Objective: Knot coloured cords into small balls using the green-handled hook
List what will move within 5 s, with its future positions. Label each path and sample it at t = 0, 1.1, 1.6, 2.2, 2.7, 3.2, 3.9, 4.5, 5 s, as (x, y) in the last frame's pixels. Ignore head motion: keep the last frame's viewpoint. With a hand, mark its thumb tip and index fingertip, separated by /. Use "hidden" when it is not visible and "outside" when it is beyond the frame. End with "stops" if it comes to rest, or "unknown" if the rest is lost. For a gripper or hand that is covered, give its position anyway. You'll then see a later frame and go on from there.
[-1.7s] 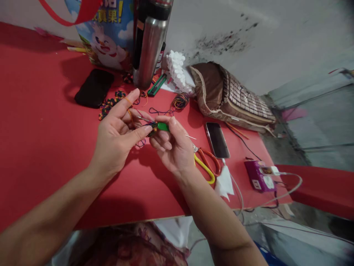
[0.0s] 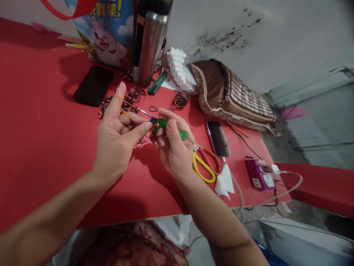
green-handled crochet hook: (166, 126) (175, 133) (177, 134) (173, 138) (176, 136) (175, 131) (166, 123) (169, 125) (174, 133)
multicoloured knotted cord piece: (154, 126) (151, 132) (152, 130) (146, 132) (153, 129) (149, 126) (150, 124) (153, 125) (150, 128)
left hand: (154, 123)/(126, 83) (147, 108)/(126, 81) (144, 109)/(125, 84) (139, 106)/(123, 88) (153, 122)/(133, 90) (150, 121)/(128, 87) (150, 119)/(136, 85) (153, 122)/(136, 83) (158, 123)/(141, 85)
right hand: (168, 116)/(159, 111) (153, 127)/(156, 124) (155, 127)/(158, 125) (150, 131)/(150, 130) (157, 126)/(151, 123) (161, 124)/(159, 120) (169, 117)/(161, 116) (173, 116)/(162, 114) (163, 128)/(155, 122)

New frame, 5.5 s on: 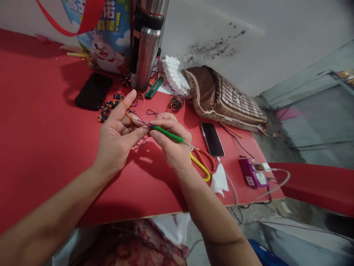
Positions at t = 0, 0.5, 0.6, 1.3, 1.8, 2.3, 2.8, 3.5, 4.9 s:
green-handled crochet hook: (168, 134) (170, 133) (169, 134) (166, 137) (174, 134) (171, 130) (175, 137) (170, 133) (157, 131)
multicoloured knotted cord piece: (149, 129) (150, 136) (150, 138) (147, 143) (152, 135) (151, 127) (154, 131) (150, 131) (147, 129)
left hand: (155, 127)/(138, 93) (149, 117)/(146, 105) (152, 122)/(147, 105) (150, 129)/(145, 92) (154, 133)/(141, 89) (154, 126)/(138, 95) (156, 130)/(138, 94) (153, 126)/(140, 95) (148, 127)/(132, 98)
right hand: (148, 132)/(149, 123) (149, 134)/(152, 129) (147, 137)/(151, 131) (144, 143)/(148, 135) (151, 134)/(157, 129) (151, 127)/(152, 122) (159, 127)/(153, 121) (152, 127)/(147, 121) (159, 128)/(148, 122)

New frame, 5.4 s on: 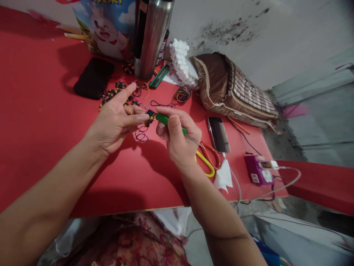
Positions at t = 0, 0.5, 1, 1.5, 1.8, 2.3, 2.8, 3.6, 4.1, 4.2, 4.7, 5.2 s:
green-handled crochet hook: (166, 121) (169, 121) (171, 121) (173, 120) (174, 121) (174, 121) (173, 122) (177, 124) (178, 119) (178, 117) (171, 117) (168, 117)
multicoloured knotted cord piece: (149, 117) (149, 117) (148, 116) (147, 115) (146, 115) (145, 115) (144, 116) (141, 119) (152, 116) (154, 113) (153, 114) (150, 114)
left hand: (154, 116)/(134, 84) (151, 114)/(133, 80) (150, 114)/(132, 74) (152, 112)/(131, 73) (150, 113)/(130, 74) (151, 113)/(131, 72) (148, 113)/(135, 70) (140, 117)/(142, 77) (156, 116)/(142, 73) (157, 114)/(139, 72) (156, 114)/(141, 80) (156, 114)/(139, 81)
right hand: (169, 116)/(156, 111) (172, 116)/(158, 110) (174, 115)/(160, 111) (176, 115)/(163, 109) (176, 114)/(161, 111) (175, 115)/(162, 112) (174, 115)/(160, 114) (178, 115)/(164, 116) (191, 97)/(168, 111) (190, 94)/(168, 107) (182, 92)/(160, 108) (170, 104)/(155, 105)

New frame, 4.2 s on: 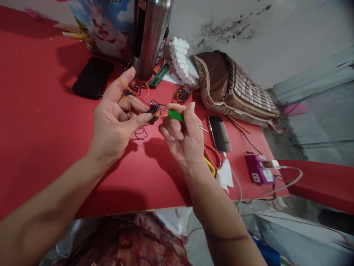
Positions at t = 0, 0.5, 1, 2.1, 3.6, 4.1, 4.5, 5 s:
green-handled crochet hook: (178, 117) (171, 117) (168, 117) (168, 117) (170, 117) (161, 118) (169, 121) (176, 123)
multicoloured knotted cord piece: (154, 113) (153, 114) (150, 114) (154, 116) (154, 115) (152, 118) (155, 124) (155, 129)
left hand: (157, 114)/(138, 71) (155, 114)/(140, 79) (156, 113)/(139, 80) (154, 117)/(141, 84) (155, 115)/(139, 82) (158, 119)/(146, 96) (156, 125)/(151, 94) (160, 127)/(158, 93)
right hand: (191, 94)/(168, 107) (182, 91)/(160, 108) (170, 104)/(155, 105) (174, 100)/(157, 106) (181, 100)/(155, 109) (162, 116)/(152, 109) (183, 91)/(158, 115) (187, 92)/(164, 122)

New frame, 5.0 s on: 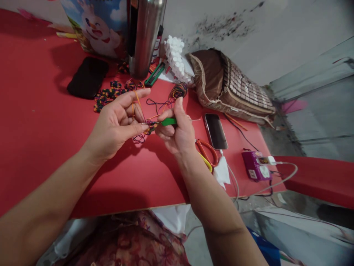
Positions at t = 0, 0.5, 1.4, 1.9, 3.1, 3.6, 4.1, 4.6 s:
green-handled crochet hook: (170, 121) (170, 121) (188, 122) (181, 139) (172, 147) (161, 149) (155, 148) (165, 149)
multicoloured knotted cord piece: (149, 127) (149, 129) (147, 132) (145, 126) (144, 124) (147, 121) (146, 121) (144, 122)
left hand: (154, 125)/(151, 92) (151, 127)/(151, 90) (152, 131)/(155, 95) (149, 128)/(149, 92) (143, 125)/(148, 100) (148, 121)/(144, 92) (147, 120)/(144, 92) (149, 120)/(148, 87)
right hand: (180, 90)/(159, 120) (179, 91)/(155, 120) (177, 98)/(163, 122) (155, 120)/(150, 131) (144, 140)/(143, 129) (134, 138)/(140, 126) (133, 133)/(139, 126) (141, 132)/(143, 131)

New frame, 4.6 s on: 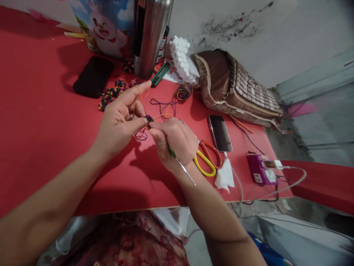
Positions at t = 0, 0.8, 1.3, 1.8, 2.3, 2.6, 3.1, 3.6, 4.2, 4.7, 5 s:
green-handled crochet hook: (170, 149) (186, 126) (179, 122) (170, 120) (171, 117) (170, 119) (173, 117) (166, 117) (173, 135) (173, 120) (178, 120)
multicoloured knotted cord piece: (149, 121) (150, 138) (162, 127) (156, 121) (151, 118) (151, 118) (158, 118) (153, 117) (152, 121) (150, 116) (149, 115)
left hand: (154, 119)/(154, 87) (155, 136)/(172, 99) (162, 124)/(161, 92) (163, 124)/(157, 92) (157, 115)/(147, 82) (157, 116)/(148, 80) (161, 120)/(152, 90) (159, 113)/(149, 85) (158, 116)/(151, 95) (155, 114)/(149, 90) (155, 114)/(150, 89)
right hand: (146, 132)/(148, 131) (185, 96)/(169, 127) (189, 102)/(158, 117) (177, 92)/(161, 111) (171, 98)/(157, 106) (173, 101)/(159, 116) (184, 97)/(165, 106) (176, 95)/(158, 107) (159, 123)/(151, 117) (176, 108)/(163, 112) (182, 106)/(168, 113)

